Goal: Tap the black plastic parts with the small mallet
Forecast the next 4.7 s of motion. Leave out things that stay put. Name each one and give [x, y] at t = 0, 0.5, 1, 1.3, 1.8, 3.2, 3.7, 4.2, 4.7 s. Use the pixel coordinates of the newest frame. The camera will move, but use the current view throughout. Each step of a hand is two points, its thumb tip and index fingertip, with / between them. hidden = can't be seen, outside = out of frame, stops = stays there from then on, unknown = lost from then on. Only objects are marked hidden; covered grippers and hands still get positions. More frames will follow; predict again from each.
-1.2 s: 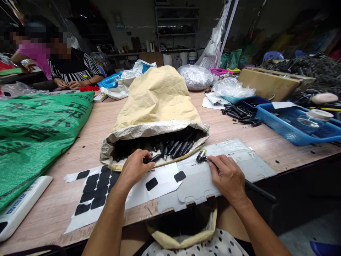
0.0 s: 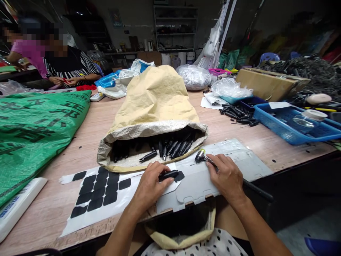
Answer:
small mallet with black handle: [202, 156] [182, 167] [178, 167] [182, 168] [204, 156] [205, 156] [204, 156] [202, 157] [170, 170]
black plastic part: [149, 156] [149, 156] [149, 156] [149, 156] [149, 156] [149, 156] [152, 158] [169, 174] [165, 174]
left hand: [171, 178]/[170, 174] [172, 178]/[170, 174] [171, 178]/[170, 176] [170, 178]/[170, 175] [169, 180]/[169, 176] [176, 194]/[176, 191] [155, 160]/[153, 158] [171, 176]/[170, 173] [170, 177]/[168, 176]
right hand: [210, 162]/[207, 156] [193, 175]/[185, 166] [188, 178]/[178, 169] [193, 176]/[184, 168] [212, 161]/[209, 156] [213, 162]/[209, 156] [213, 162]/[208, 156] [210, 164]/[203, 157] [183, 176]/[173, 169]

